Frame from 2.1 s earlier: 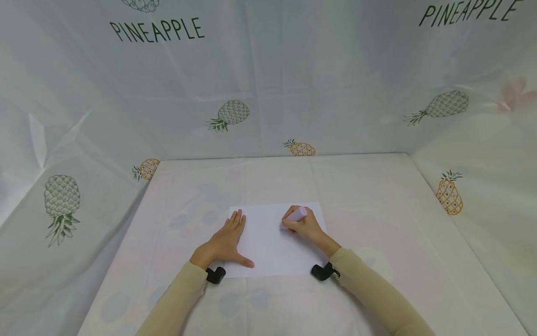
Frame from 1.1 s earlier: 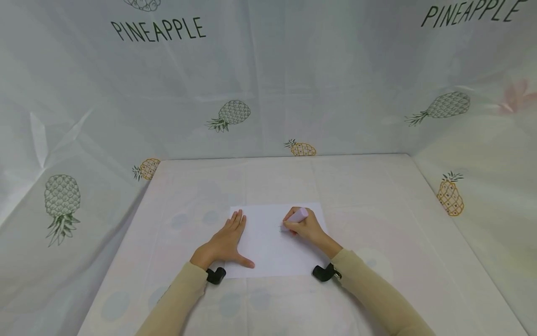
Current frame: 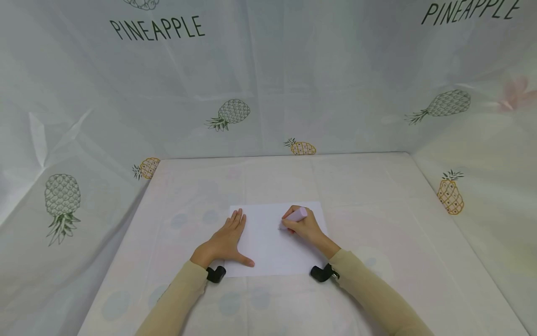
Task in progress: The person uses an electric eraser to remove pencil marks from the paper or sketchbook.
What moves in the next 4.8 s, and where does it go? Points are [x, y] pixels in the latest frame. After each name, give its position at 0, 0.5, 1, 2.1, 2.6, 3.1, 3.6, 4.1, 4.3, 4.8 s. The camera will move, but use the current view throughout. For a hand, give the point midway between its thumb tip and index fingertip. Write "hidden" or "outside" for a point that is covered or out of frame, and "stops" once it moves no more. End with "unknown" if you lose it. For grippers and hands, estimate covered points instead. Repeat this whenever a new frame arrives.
lilac electric eraser: [295, 217] [297, 216] [296, 216] [296, 214] [300, 214] [304, 213] [307, 214] [305, 214] [303, 213] [308, 214]
right hand: [285, 224] [286, 224] [287, 224] [287, 221] [291, 221] [295, 221] stops

